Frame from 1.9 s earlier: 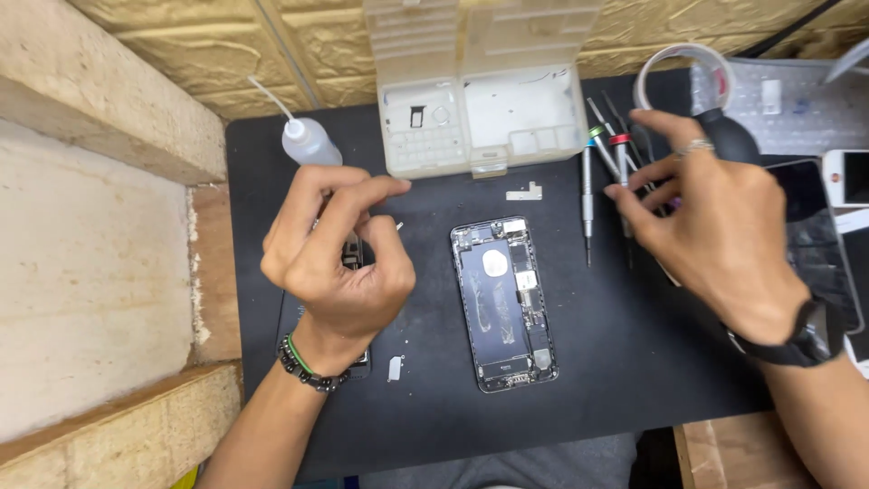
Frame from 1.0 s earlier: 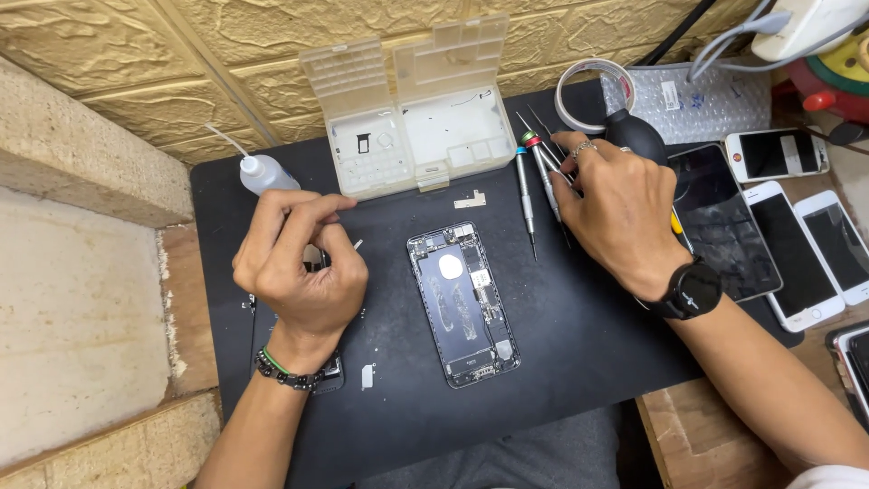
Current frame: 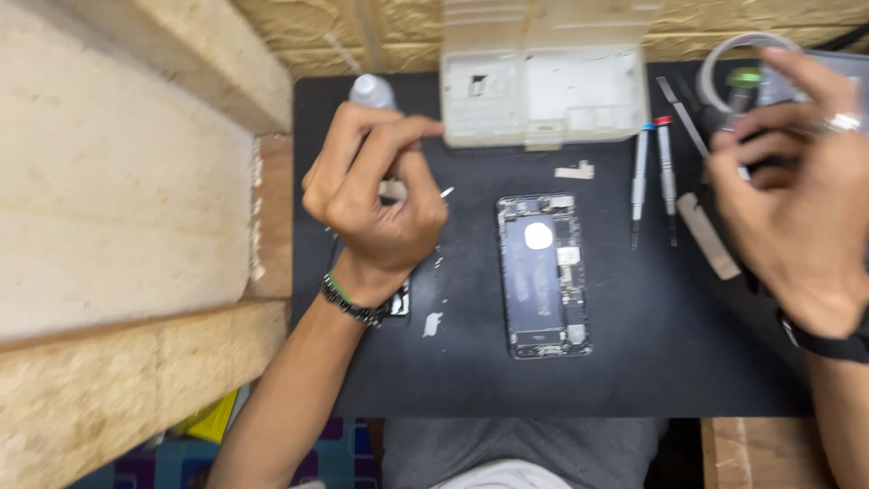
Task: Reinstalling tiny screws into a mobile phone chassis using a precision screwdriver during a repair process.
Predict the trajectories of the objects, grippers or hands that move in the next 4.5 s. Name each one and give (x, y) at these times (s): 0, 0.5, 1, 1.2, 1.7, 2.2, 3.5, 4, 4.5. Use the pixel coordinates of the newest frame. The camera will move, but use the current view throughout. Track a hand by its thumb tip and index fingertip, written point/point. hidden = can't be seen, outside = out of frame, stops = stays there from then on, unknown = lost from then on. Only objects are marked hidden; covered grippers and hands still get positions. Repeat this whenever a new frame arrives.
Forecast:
green-capped precision screwdriver: (733, 136) (717, 212) (711, 217) (712, 215) (713, 214) (749, 161) (636, 162) (635, 163) (628, 179)
left hand: (381, 142)/(438, 131) (343, 131)/(396, 128) (342, 144)/(391, 134) (331, 138)/(383, 125) (334, 163)/(372, 133) (372, 130)/(389, 102) stops
right hand: (720, 141)/(767, 62) (723, 215)/(724, 216) (686, 219)/(703, 212) (689, 217)/(720, 195) (689, 216)/(747, 192) (707, 174)/(839, 117) (609, 161)/(682, 129) (606, 162)/(678, 139) (592, 173)/(662, 163)

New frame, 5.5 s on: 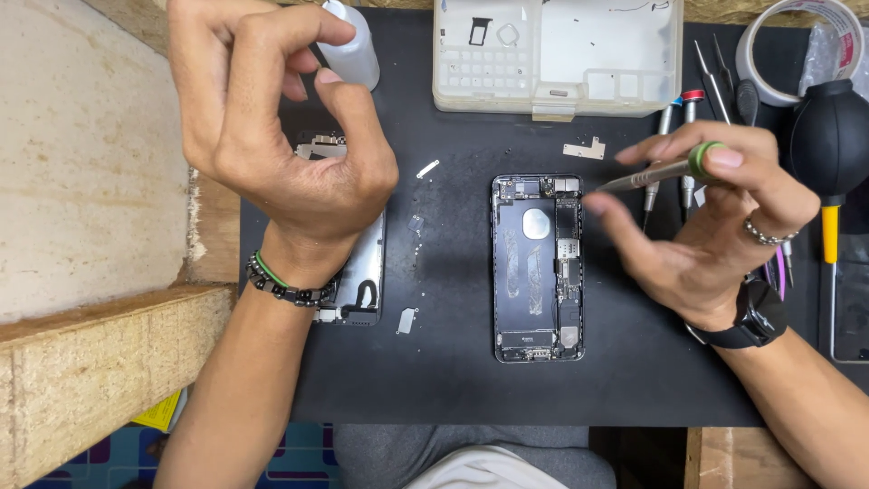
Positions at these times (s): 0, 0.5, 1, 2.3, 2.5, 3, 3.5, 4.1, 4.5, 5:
green-capped precision screwdriver: (652, 175) (659, 162) (658, 158) (653, 168) (654, 170) (650, 168) (649, 169) (652, 168) (653, 171) (642, 177)
right hand: (605, 177)/(721, 164) (628, 163)/(722, 144) (623, 160)/(736, 125) (621, 163)/(719, 151) (626, 163)/(725, 147) (626, 164)/(721, 146) (626, 175)/(715, 151) (622, 165)/(713, 149) (624, 167)/(721, 150) (612, 170)/(712, 170)

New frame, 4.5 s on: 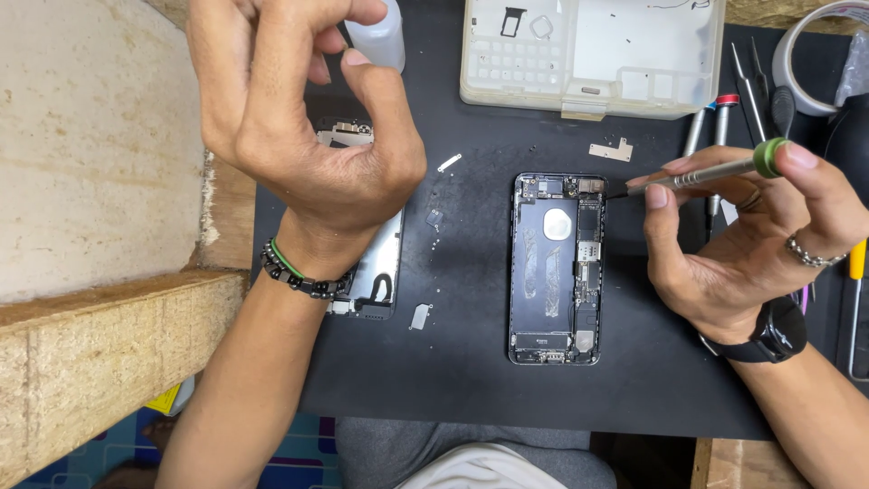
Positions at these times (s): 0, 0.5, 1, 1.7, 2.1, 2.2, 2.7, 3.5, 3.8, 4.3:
green-capped precision screwdriver: (693, 178) (681, 184) (691, 176) (686, 179) (690, 182) (695, 173) (687, 177) (704, 167) (704, 163) (712, 159)
left hand: (341, 59)/(376, 27) (341, 59)/(375, 30) (341, 59)/(376, 27) (349, 60)/(375, 11) (353, 61)/(376, 10) (353, 62)/(376, 10) (348, 64)/(381, 18) (363, 65)/(393, 23) (381, 62)/(405, 18) (525, 180)/(555, 147)
right hand: (658, 172)/(772, 160) (646, 174)/(764, 181) (660, 173)/(763, 156) (644, 179)/(765, 165) (649, 178)/(770, 169) (668, 178)/(758, 159) (652, 172)/(772, 161) (663, 163)/(761, 137) (656, 160)/(763, 128) (659, 165)/(801, 107)

